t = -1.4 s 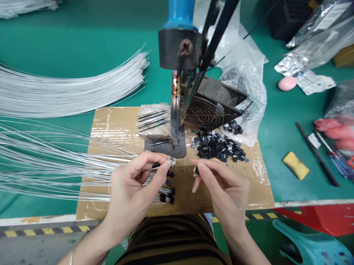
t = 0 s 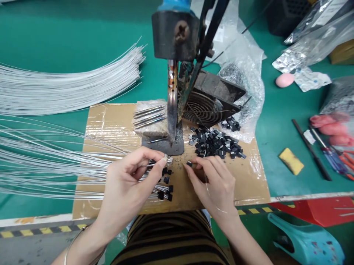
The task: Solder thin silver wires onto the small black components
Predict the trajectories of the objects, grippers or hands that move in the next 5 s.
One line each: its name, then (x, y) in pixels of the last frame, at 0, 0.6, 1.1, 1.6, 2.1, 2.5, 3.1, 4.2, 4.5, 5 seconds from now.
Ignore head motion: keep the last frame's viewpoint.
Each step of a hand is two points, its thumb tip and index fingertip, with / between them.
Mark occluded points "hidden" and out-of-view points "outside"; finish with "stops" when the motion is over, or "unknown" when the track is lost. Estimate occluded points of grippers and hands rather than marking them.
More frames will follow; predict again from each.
thin silver wires: (149, 165) (151, 168) (154, 168) (153, 164) (152, 156) (151, 155) (150, 152) stops
small black component: (189, 163) (186, 169) (174, 167) (177, 161) (174, 152) (174, 150) stops
strand of solder wire: (207, 187) (217, 178) (209, 183) (213, 186) (217, 189) (218, 175) (208, 177) stops
left hand: (164, 161)/(163, 163) (163, 164)/(164, 165) (166, 167)/(168, 171) (167, 163)/(168, 166) (166, 154)/(166, 159) (166, 153)/(165, 157) (165, 150)/(165, 153) stops
right hand: (190, 165)/(192, 163) (187, 164)/(187, 162) (178, 163)/(173, 161) (198, 162)/(182, 148) (193, 162)/(197, 178) (191, 153)/(194, 167) (186, 158)/(195, 169) (187, 155)/(194, 167) stops

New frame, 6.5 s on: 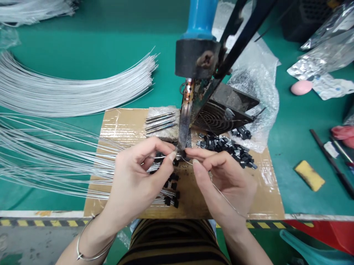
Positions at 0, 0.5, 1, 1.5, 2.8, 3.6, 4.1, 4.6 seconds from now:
right hand: (193, 165)/(200, 175) (193, 165)/(200, 175) (192, 164)/(199, 175) (193, 165)/(199, 175) (191, 166)/(195, 174) stops

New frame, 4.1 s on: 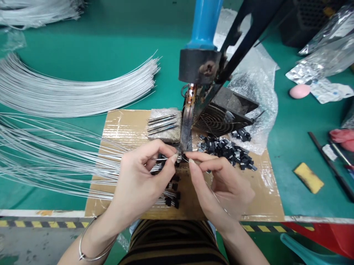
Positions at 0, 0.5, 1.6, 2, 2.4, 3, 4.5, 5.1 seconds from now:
strand of solder wire: (212, 192) (212, 193) (252, 190) (253, 189) (253, 191) hidden (208, 205) (224, 197)
thin silver wires: hidden hidden hidden (114, 104) (112, 107) (86, 113) (131, 182) (153, 179)
left hand: (175, 158)/(177, 164) (175, 157)/(177, 162) (125, 123)/(125, 124) (122, 103)/(122, 105) (125, 104)/(124, 108) (102, 103)/(101, 105) (154, 186)/(153, 184) (177, 177)/(176, 187)
right hand: (191, 167)/(194, 174) (190, 168)/(194, 174) (234, 160)/(238, 167) (234, 161)/(238, 167) (233, 162)/(237, 168) (258, 164)/(245, 167) (180, 187)/(186, 201) (200, 168)/(192, 181)

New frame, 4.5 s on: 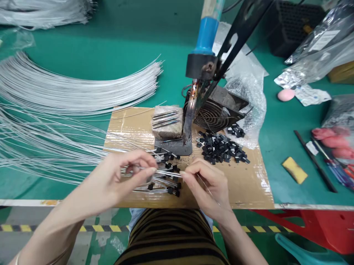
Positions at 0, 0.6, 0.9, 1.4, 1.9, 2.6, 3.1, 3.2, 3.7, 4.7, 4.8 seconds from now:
strand of solder wire: (207, 188) (221, 180) (216, 185) (214, 185) (216, 184) (217, 182) (219, 178) stops
thin silver wires: (138, 169) (158, 167) (160, 165) (161, 165) (163, 165) (165, 167) (166, 166) stops
left hand: (158, 172)/(157, 172) (179, 165)/(178, 174) (179, 163)/(179, 170) (179, 162)/(180, 168) (181, 162)/(179, 168) (180, 165)/(176, 174) (180, 166)/(177, 173) (180, 165)/(177, 171) (179, 163)/(178, 169) stops
right hand: (182, 174)/(187, 186) (200, 157)/(193, 169) (192, 162)/(182, 163) (185, 167)/(183, 167) (189, 164)/(182, 162) (188, 167)/(183, 168) (190, 163)/(187, 170) (190, 163)/(186, 169) (190, 160)/(185, 163) stops

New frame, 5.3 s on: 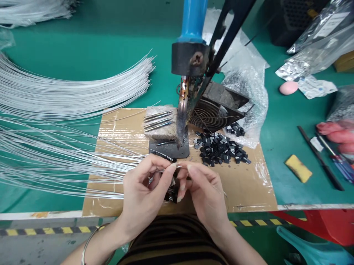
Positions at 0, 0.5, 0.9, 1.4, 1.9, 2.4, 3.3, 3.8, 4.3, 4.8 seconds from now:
strand of solder wire: (218, 187) (215, 189) (214, 186) (214, 184) (215, 189) (221, 180) (221, 186) stops
small black component: hidden hidden hidden hidden hidden (197, 147) (188, 167) stops
left hand: (173, 167)/(173, 173) (173, 170)/(176, 174) (173, 171)/(174, 176) (173, 170)/(174, 174) (171, 168)/(172, 172) (170, 169)/(171, 171) (170, 167)/(171, 169) (172, 166)/(172, 168) (173, 163)/(173, 164) (174, 163)/(174, 169)
right hand: (188, 166)/(179, 166) (183, 170)/(180, 172) (183, 170)/(181, 174) (185, 170)/(181, 173) (186, 168)/(181, 167) (197, 147)/(198, 148) (190, 164)/(186, 162) (189, 164)/(186, 163) (188, 165)/(184, 163) (189, 163)/(184, 160)

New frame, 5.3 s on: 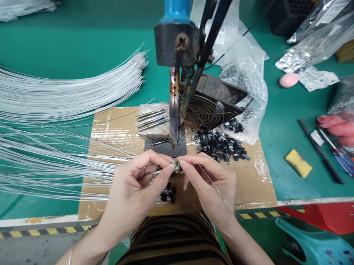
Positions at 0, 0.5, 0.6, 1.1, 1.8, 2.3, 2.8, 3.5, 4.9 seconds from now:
strand of solder wire: (214, 185) (214, 184) (214, 184) (218, 195) (201, 185) (206, 186) (207, 185) (203, 186) (200, 187)
thin silver wires: (155, 171) (156, 170) (156, 170) (154, 163) (153, 157) stops
small black component: (179, 169) (178, 168) (178, 168) (178, 157) (176, 151) stops
left hand: (173, 168)/(175, 173) (173, 166)/(174, 172) (174, 167)/(174, 172) (171, 159)/(170, 165) (170, 154)/(168, 159) (169, 150)/(168, 155) (169, 150)/(169, 154) (168, 150)/(168, 154) (169, 153)/(168, 157)
right hand: (180, 164)/(177, 162) (181, 162)/(178, 161) (181, 162)/(178, 161) (200, 164)/(195, 160) (183, 166)/(187, 169) (185, 162)/(190, 168) (185, 161)/(190, 168) (183, 163)/(186, 168) (182, 164)/(184, 167)

